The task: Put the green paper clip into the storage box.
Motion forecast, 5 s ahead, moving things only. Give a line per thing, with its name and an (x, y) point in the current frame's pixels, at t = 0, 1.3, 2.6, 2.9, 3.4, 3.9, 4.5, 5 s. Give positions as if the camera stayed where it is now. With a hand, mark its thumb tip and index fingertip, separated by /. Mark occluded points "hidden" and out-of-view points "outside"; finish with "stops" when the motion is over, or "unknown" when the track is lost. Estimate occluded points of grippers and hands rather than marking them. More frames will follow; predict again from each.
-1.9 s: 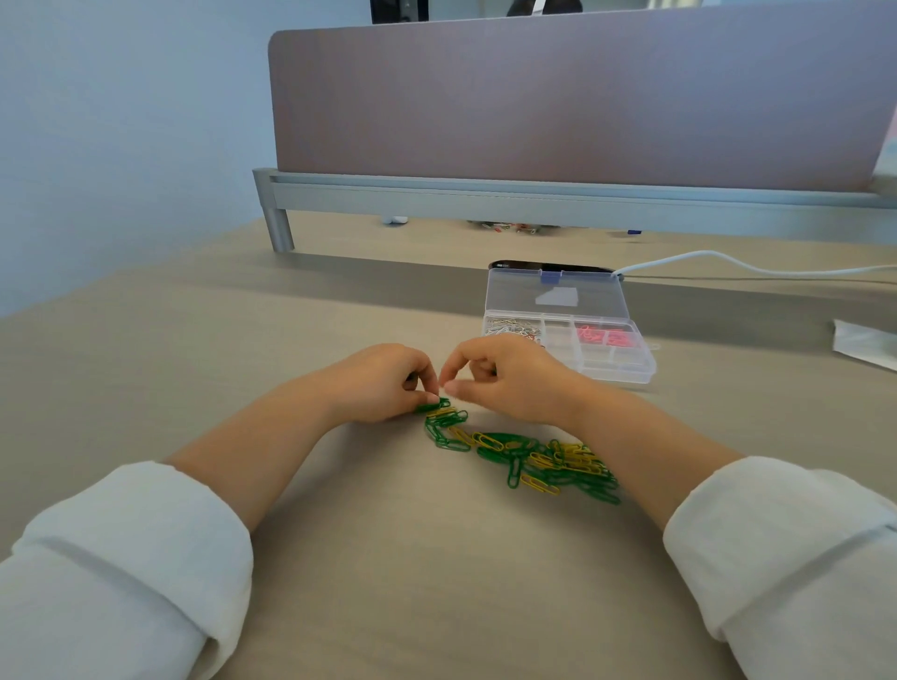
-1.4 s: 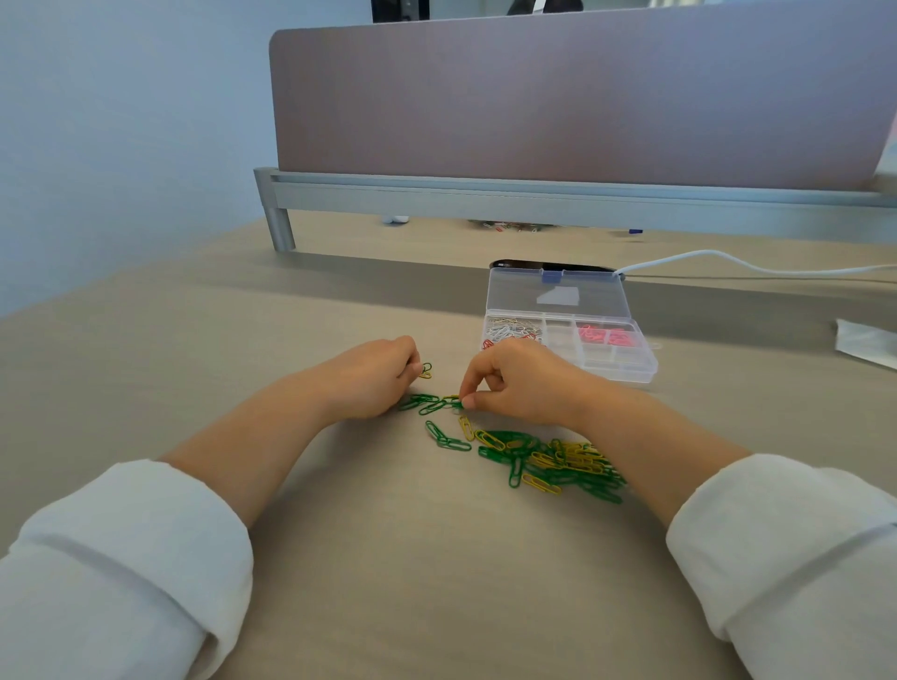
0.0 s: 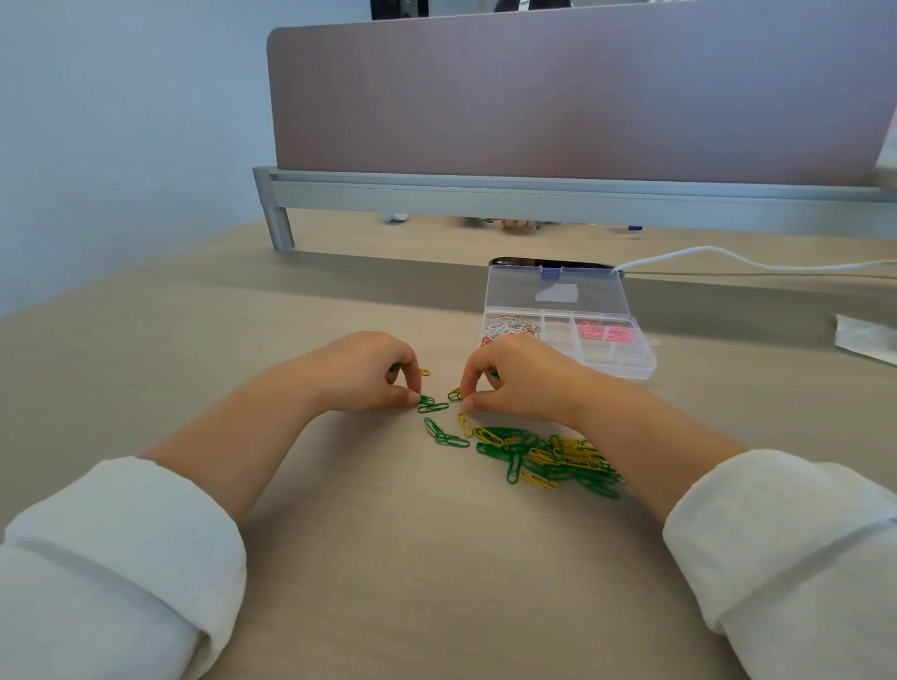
bunch of green paper clips: (395, 370) hidden hidden (409, 378) (416, 386) (427, 371) (429, 374) (459, 340)
bunch of green paper clips: (540, 457) (467, 398) (476, 400) (477, 398) (476, 375) (490, 383) hidden hidden
left hand: (423, 394)/(419, 386) (393, 343)/(402, 364) (442, 342)/(413, 382) (452, 421)/(447, 418) (450, 400)/(431, 409) (436, 358)/(427, 374) (425, 352)/(451, 366) (448, 333)/(465, 355)
right hand: (457, 399)/(460, 396) (427, 416)/(412, 399) (470, 398)/(486, 398) (472, 393)/(489, 399) (484, 367)/(462, 371) (447, 411)/(464, 400) (478, 385)/(507, 402) (536, 377)/(515, 398)

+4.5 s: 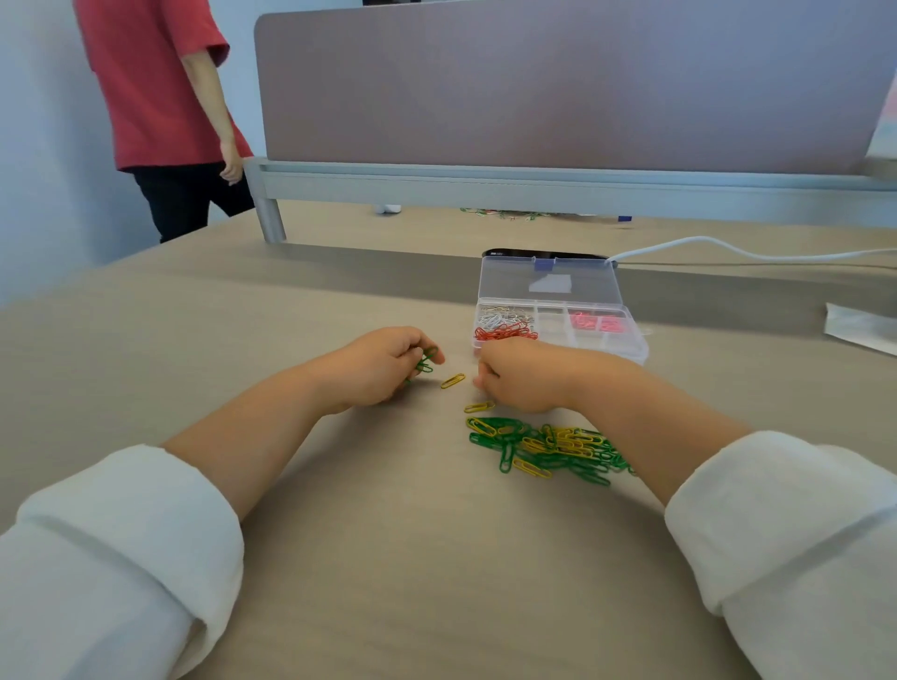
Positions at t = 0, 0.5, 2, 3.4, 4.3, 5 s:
bunch of green paper clips: (422, 365) (451, 331) (457, 354) (462, 401) (452, 388) (459, 356)
left hand: (418, 342)/(443, 357) (440, 324)/(458, 345) (473, 333)/(487, 337) (480, 389)/(477, 386) (473, 415)/(472, 409) (471, 364)/(465, 370)
right hand: (471, 376)/(500, 392) (529, 367)/(508, 388) (513, 371)/(523, 383) (526, 365)/(501, 386) (494, 417)/(497, 414) (523, 384)/(509, 405)

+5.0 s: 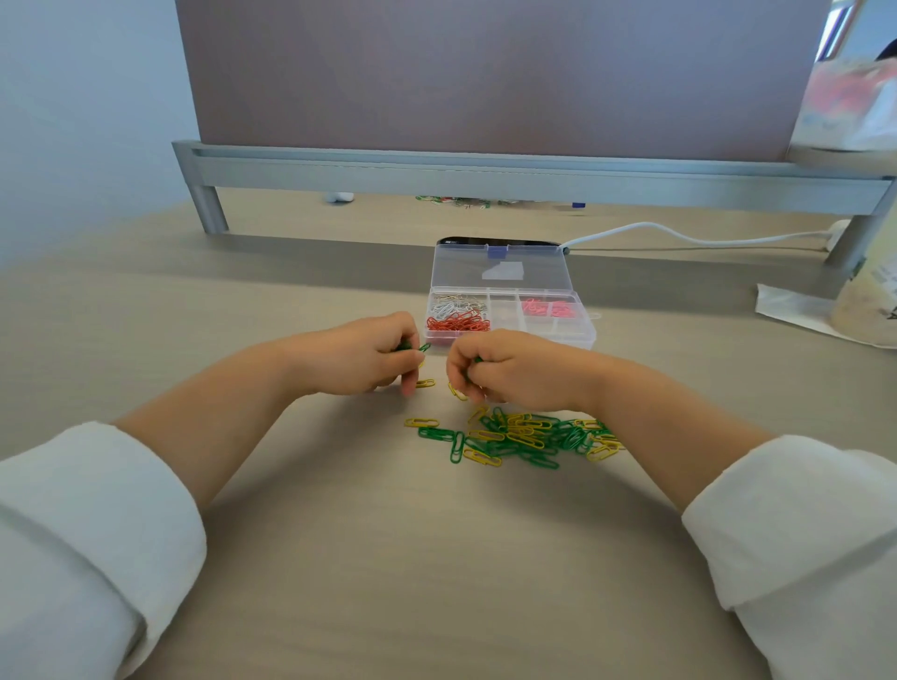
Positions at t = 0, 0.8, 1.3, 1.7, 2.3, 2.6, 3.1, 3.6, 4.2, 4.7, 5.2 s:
bunch of green paper clips: (408, 346) (418, 366) (425, 378) (433, 372) hidden hidden hidden (428, 396) (438, 394) (446, 392) hidden
bunch of green paper clips: (476, 363) (485, 386) (495, 364) (503, 348) (525, 366) (514, 368) (514, 364) (509, 356) (520, 345) (515, 350) (517, 353)
left hand: (421, 355)/(414, 360) (444, 342)/(403, 375) (464, 420)/(450, 402) (460, 378)/(443, 386) (449, 349)/(459, 378) (464, 356)/(448, 396) (465, 368)/(450, 393) (460, 407)/(440, 408) (470, 373)/(485, 398) (475, 409)/(476, 406) (469, 408)/(484, 394)
right hand: (473, 372)/(458, 394) (452, 413)/(460, 412) (465, 353)/(482, 368) (478, 343)/(479, 358) (480, 411)/(498, 404) (474, 400)/(484, 394) (477, 400)/(477, 395) (480, 361)/(474, 369) (494, 347)/(479, 362) (496, 356)/(479, 372) (507, 357)/(489, 375)

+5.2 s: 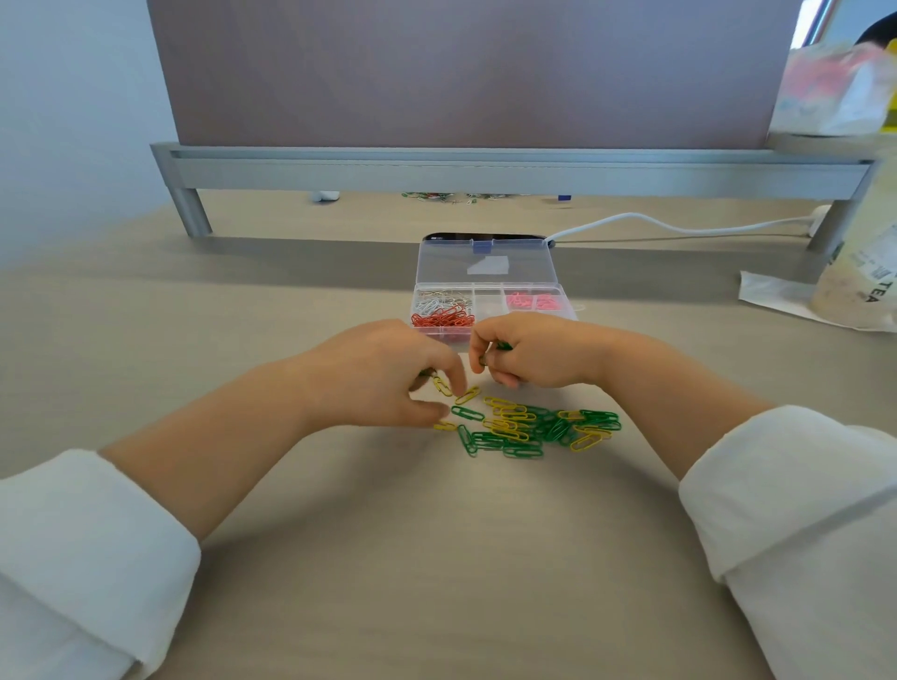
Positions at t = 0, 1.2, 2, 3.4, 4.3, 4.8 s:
bunch of green paper clips: (500, 346) (581, 359) (569, 369) (573, 355) (573, 361) (568, 373)
left hand: (453, 403)/(468, 388) (482, 327)/(473, 369) (482, 408)/(482, 401) (517, 334)/(478, 380) (498, 423)/(491, 413) (482, 405)/(490, 402)
right hand: (491, 351)/(473, 369) (524, 390)/(565, 399) (527, 403)/(535, 394) (554, 363)/(540, 376) (538, 402)/(544, 388) (539, 401)/(548, 393)

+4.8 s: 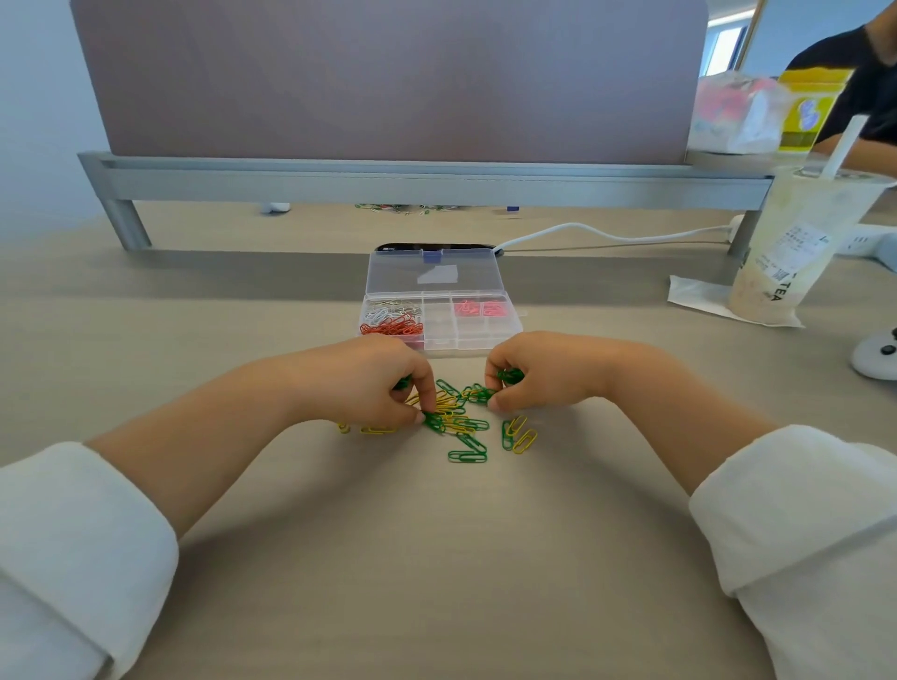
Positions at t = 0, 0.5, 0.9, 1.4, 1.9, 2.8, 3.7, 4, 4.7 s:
bunch of green paper clips: (404, 383) (400, 373) (397, 354) (396, 370) (405, 347) (400, 376) (400, 379) (397, 383) (416, 370)
bunch of green paper clips: (510, 376) (502, 365) (500, 364) (507, 374) (504, 349) (512, 373) (527, 359) (522, 362) (543, 366)
left hand: (428, 410)/(435, 407) (437, 392)/(425, 395) (426, 380)/(412, 381) (415, 353)/(406, 364) (414, 358)/(439, 347) (441, 410)/(429, 403) (428, 414)/(425, 407) (425, 415)/(417, 411) (448, 370)/(473, 374)
right hand: (483, 404)/(493, 396) (476, 377)/(495, 383) (484, 377)/(466, 370) (463, 339)/(501, 371) (468, 359)/(472, 365) (481, 398)/(491, 398) (490, 392)/(505, 379) (487, 389)/(499, 375) (510, 393)/(546, 391)

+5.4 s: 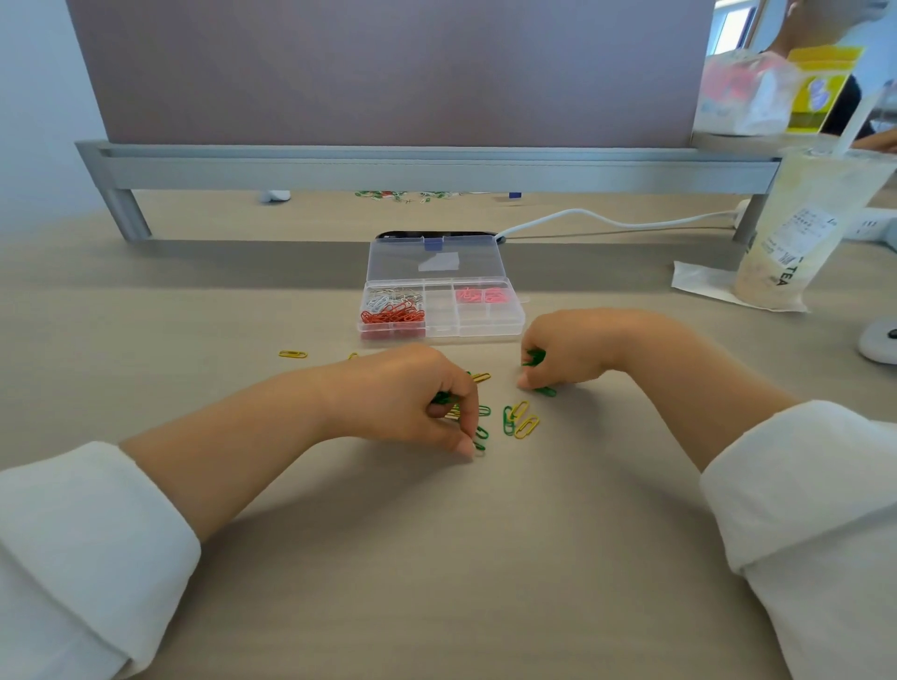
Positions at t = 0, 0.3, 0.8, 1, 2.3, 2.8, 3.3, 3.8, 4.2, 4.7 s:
bunch of green paper clips: (443, 400) (439, 378) (429, 365) (429, 371) (440, 401) (446, 355) hidden hidden hidden hidden
bunch of green paper clips: (535, 359) (523, 358) (510, 357) (508, 337) (529, 346) (514, 363) (500, 345) (488, 358) (494, 350) (502, 340)
left hand: (481, 447)/(475, 435) (469, 388)/(456, 395) (456, 364)/(478, 379) (457, 372)/(466, 398) (471, 423)/(468, 418) (455, 351)/(444, 363) (425, 335)/(443, 348) (450, 329)/(396, 369) (430, 329)/(446, 352) (450, 385)/(442, 382)
right hand: (509, 380)/(537, 382) (487, 387)/(509, 372) (492, 362)/(510, 371) (493, 344)/(499, 360) (499, 399)/(495, 390) (489, 408)/(492, 401) (491, 364)/(492, 368) (492, 350)/(481, 364) (457, 316)/(504, 356) (474, 344)/(462, 364)

